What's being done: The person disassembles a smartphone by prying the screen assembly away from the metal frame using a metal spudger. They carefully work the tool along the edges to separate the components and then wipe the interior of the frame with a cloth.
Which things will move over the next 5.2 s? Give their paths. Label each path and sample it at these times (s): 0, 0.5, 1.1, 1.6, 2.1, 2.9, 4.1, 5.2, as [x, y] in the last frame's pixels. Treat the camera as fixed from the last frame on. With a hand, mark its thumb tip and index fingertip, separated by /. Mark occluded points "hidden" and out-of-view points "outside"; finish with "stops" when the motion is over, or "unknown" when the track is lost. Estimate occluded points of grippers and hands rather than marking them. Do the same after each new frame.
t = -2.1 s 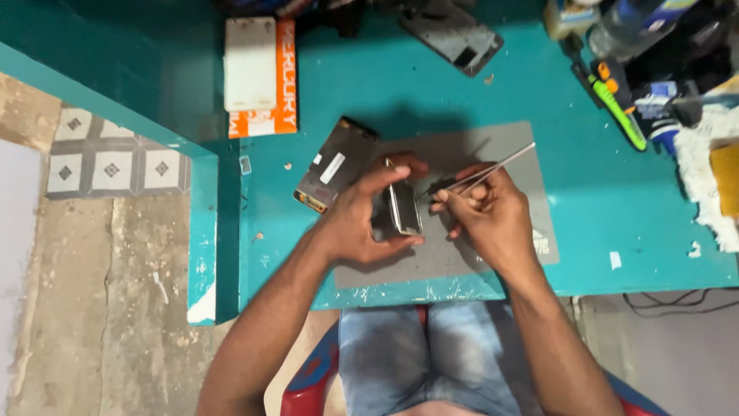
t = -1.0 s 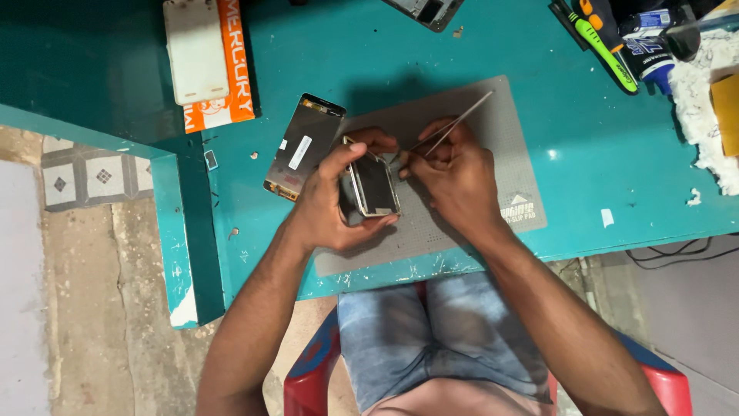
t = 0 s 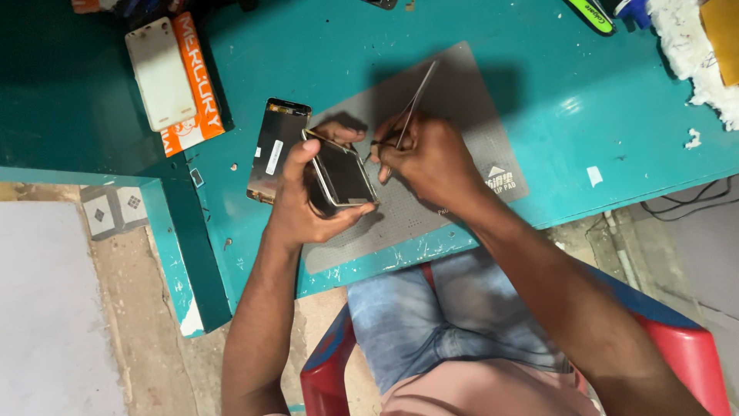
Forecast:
gold-edged smartphone frame: [342, 172] [340, 172] [338, 172] [340, 173] [340, 173] [337, 173] [334, 156] [342, 174]
metal tweezers: [415, 106] [425, 122] [430, 140] [428, 149] [422, 132] [398, 105] [416, 271] [421, 211]
left hand: [374, 212]/[319, 142] [375, 213]/[316, 144] [373, 215]/[313, 145] [374, 215]/[316, 147] [373, 215]/[312, 146] [371, 210]/[310, 144] [347, 181]/[297, 101] [373, 246]/[337, 127]
right hand: [383, 151]/[381, 140] [390, 164]/[384, 158] [393, 179]/[390, 178] [395, 182]/[392, 177] [386, 167]/[387, 161] [368, 139]/[360, 131] [377, 236]/[371, 206] [375, 207]/[371, 184]

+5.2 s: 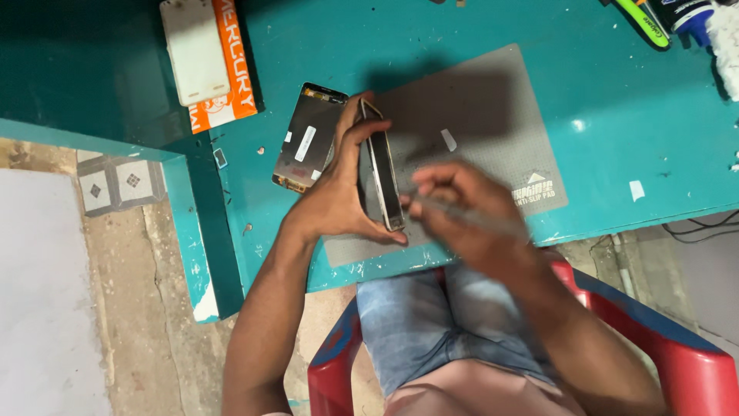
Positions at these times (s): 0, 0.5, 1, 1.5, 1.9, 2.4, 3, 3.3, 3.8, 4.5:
metal tweezers: [464, 215] [452, 54] [436, 55] [435, 56] [418, 44] [435, 65] [437, 101] [439, 126] [451, 132] [457, 175]
left hand: [403, 246]/[384, 120] [403, 244]/[353, 95] [405, 246]/[359, 94] [406, 249]/[364, 98] [404, 245]/[366, 100] [400, 246]/[365, 104] [398, 240]/[360, 102] [399, 239]/[359, 102] [401, 240]/[364, 102] [407, 241]/[366, 107]
right hand: [415, 207]/[415, 182] [408, 98]/[416, 76] [400, 107]/[403, 94] [400, 108]/[402, 97] [392, 99]/[394, 94] [400, 112]/[398, 111] [400, 138]/[400, 129] [404, 158]/[403, 156] [407, 163]/[408, 158] [414, 163]/[422, 142]

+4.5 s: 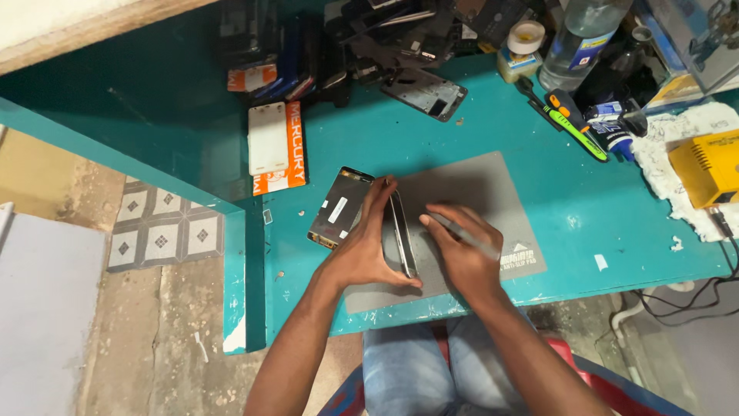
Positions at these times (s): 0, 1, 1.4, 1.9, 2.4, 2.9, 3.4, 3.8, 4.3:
metal tweezers: [458, 231] [460, 291] [456, 292] [456, 307] [452, 307] [452, 309] [454, 309] [455, 310] [453, 304]
right hand: [425, 221]/[431, 206] [447, 293]/[452, 263] [447, 294]/[451, 267] [447, 301]/[447, 284] [445, 305]/[445, 286] [445, 305]/[444, 286] [446, 306]/[446, 287] [447, 307]/[446, 289] [444, 301]/[444, 282]

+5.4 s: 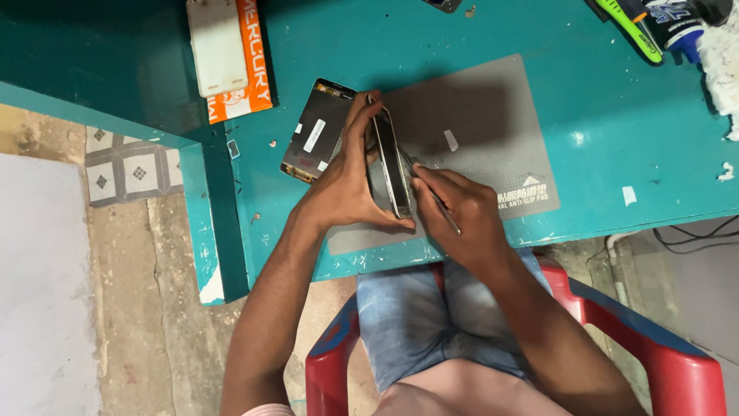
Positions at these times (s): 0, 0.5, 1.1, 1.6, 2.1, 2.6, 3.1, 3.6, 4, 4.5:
metal tweezers: [430, 193] [435, 221] [436, 218] [422, 145] [426, 150] [431, 150] [445, 219] [460, 262] stops
right hand: [420, 190]/[420, 166] [423, 217]/[423, 195] [425, 214]/[424, 190] [408, 137]/[402, 120] [409, 143]/[403, 123] [415, 143]/[409, 125] [433, 217]/[425, 194] [451, 266]/[441, 235] stops

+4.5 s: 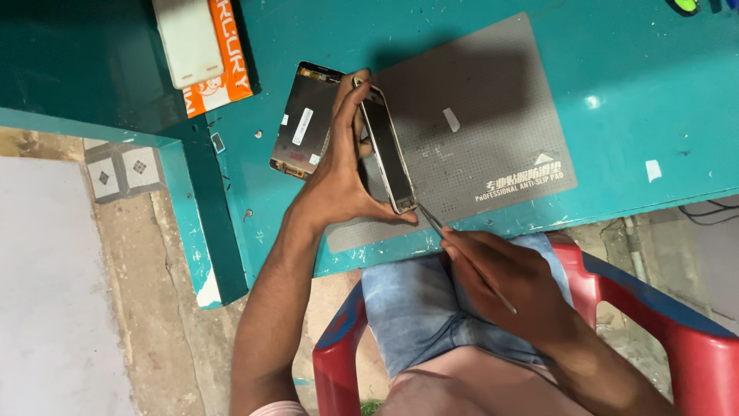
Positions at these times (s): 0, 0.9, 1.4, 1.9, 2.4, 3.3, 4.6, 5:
gold-edged smartphone frame: [387, 148] [388, 149] [387, 151] [388, 160] [387, 163] [389, 213] [312, 205] [325, 191]
metal tweezers: [466, 259] [448, 261] [453, 265] [461, 277] [453, 264] [476, 255] [466, 103] [466, 103]
green and black toothbrush: [685, 6] [685, 6] [685, 6] [685, 6] [685, 6] [685, 6] [685, 6] outside
left hand: [412, 224]/[362, 80] [410, 224]/[365, 80] [410, 226]/[365, 81] [410, 230]/[365, 87] [409, 233]/[365, 91] [414, 262]/[376, 243] [303, 243]/[267, 146] [281, 201]/[332, 137]
right hand: [453, 256]/[448, 230] [438, 264]/[438, 232] [443, 268]/[441, 242] [445, 271]/[441, 240] [440, 261]/[433, 234] [458, 264]/[454, 232] [512, 28]/[555, 36] outside

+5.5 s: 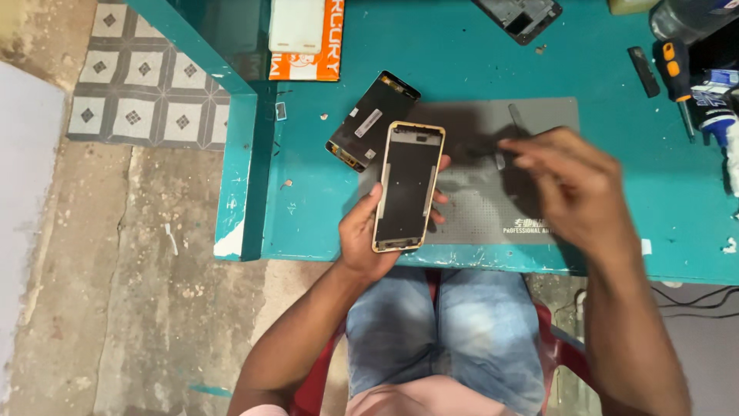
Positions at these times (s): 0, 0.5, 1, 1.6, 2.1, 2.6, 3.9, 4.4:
gold-edged smartphone frame: [408, 187] [411, 196] [416, 193] [410, 200] [390, 203] [393, 191] [381, 204] [390, 203]
green and black toothbrush: [514, 149] [506, 151] [519, 126] [488, 179] [451, 237] [533, 237] [418, 285] [406, 268]
left hand: [374, 181]/[424, 156] [382, 191]/[431, 178] [386, 188]/[433, 196] [381, 196]/[428, 183] [361, 195]/[408, 173] [367, 190]/[404, 175] [346, 191]/[391, 167] [348, 197]/[400, 175]
right hand: [526, 156]/[509, 145] [501, 184]/[462, 181] [520, 149]/[481, 147] [475, 202]/[445, 191] [463, 244]/[433, 237] [516, 220]/[506, 204] [397, 277]/[395, 260] [399, 259]/[390, 248]

